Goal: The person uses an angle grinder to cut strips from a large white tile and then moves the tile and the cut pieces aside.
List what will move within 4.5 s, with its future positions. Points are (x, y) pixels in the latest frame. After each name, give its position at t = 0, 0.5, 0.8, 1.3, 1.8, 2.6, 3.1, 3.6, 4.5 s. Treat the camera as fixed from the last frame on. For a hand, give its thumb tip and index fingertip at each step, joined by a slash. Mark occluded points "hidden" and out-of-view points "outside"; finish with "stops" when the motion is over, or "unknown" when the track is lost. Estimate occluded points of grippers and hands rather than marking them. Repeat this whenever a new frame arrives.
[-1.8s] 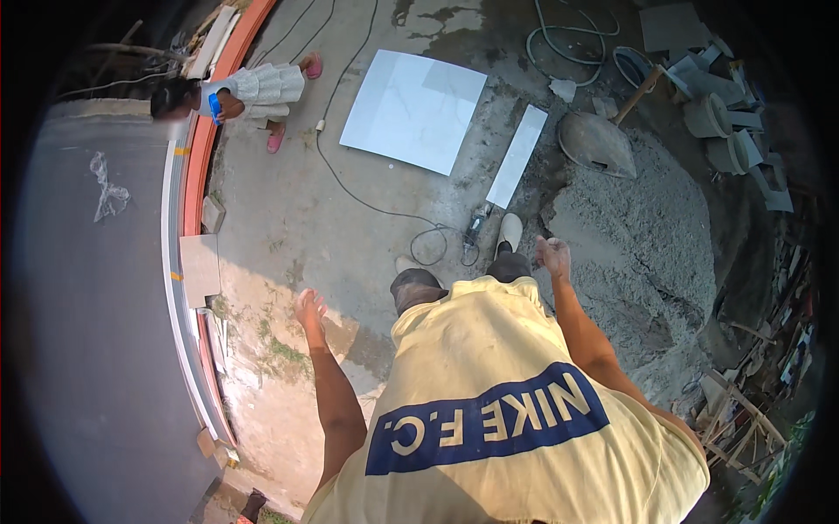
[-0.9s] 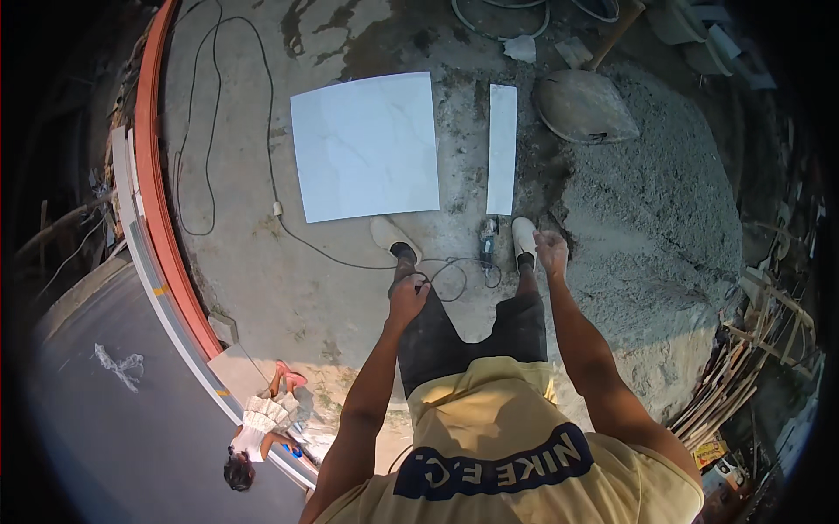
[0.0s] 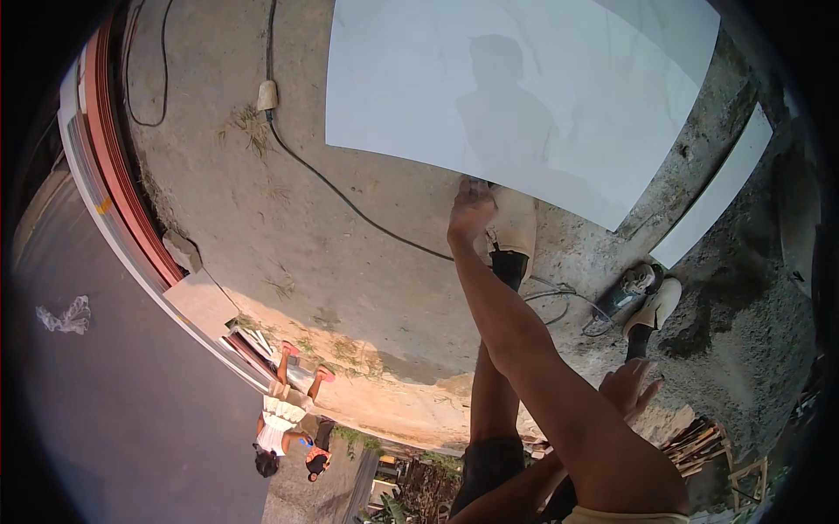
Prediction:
narrow white tile strip: (720, 194) (720, 194) (720, 194) (721, 183) (731, 198) (682, 104) (648, 75) (660, 84) (628, 96)
left hand: (656, 383)/(650, 360) (667, 386)/(662, 363) (637, 387)/(632, 368) (636, 378)/(624, 361) (640, 368)/(628, 354) (627, 388)/(626, 362) (634, 380)/(633, 354) (635, 379)/(627, 353) (645, 143)/(600, 65)
right hand: (469, 180)/(472, 177) (466, 198)/(462, 208) (453, 245)/(457, 226) (675, 211)/(705, 224) (698, 230)/(726, 239) (638, 162)/(669, 153) (597, 133)/(658, 145) (610, 145)/(663, 153) (598, 212)/(574, 209)

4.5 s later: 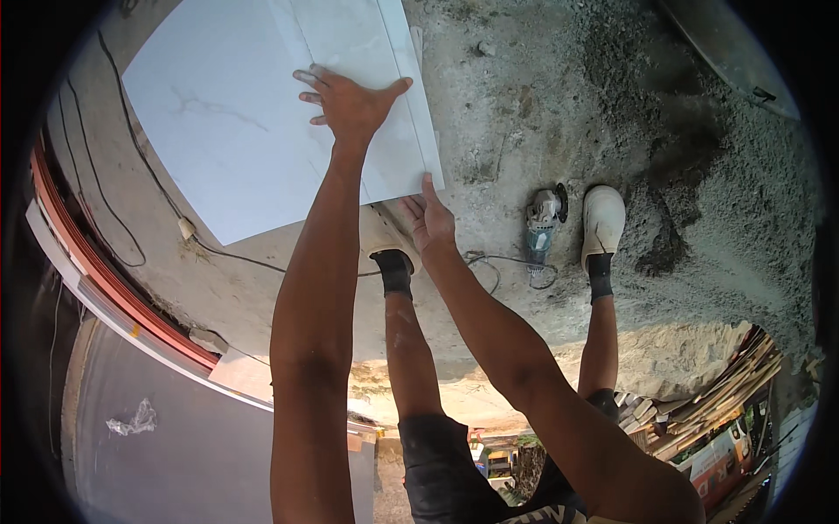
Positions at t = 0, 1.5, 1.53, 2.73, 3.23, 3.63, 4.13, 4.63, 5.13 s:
narrow white tile strip: (364, 63) (377, 72) (376, 73) (348, 35) (354, 38) (357, 39) (354, 37) (359, 48) (361, 47)
left hand: (410, 86)/(311, 71) (409, 90)/(338, 95) (409, 90)/(337, 93) outside outside outside outside outside (296, 56)/(254, 52)
right hand: (427, 177)/(416, 184) (413, 188)/(412, 183) (414, 187)/(413, 183) (416, 186)/(416, 186) (416, 188)/(416, 189) (416, 189)/(418, 188) (415, 188)/(417, 188) (412, 198)/(415, 193) (467, 278)/(473, 266)

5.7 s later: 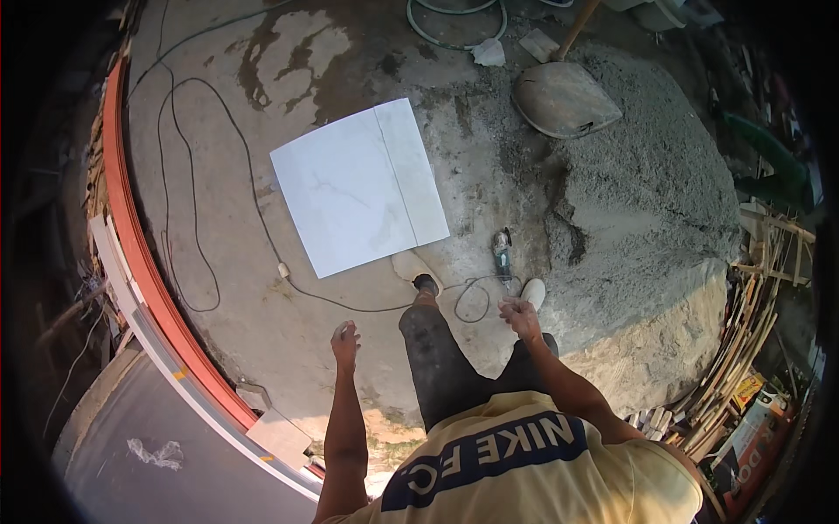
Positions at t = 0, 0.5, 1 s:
left hand: (352, 322)/(351, 322) (453, 339)/(440, 331) (467, 351)/(455, 348)
right hand: (503, 303)/(506, 299) (597, 329)/(599, 321) (608, 320)/(606, 319)

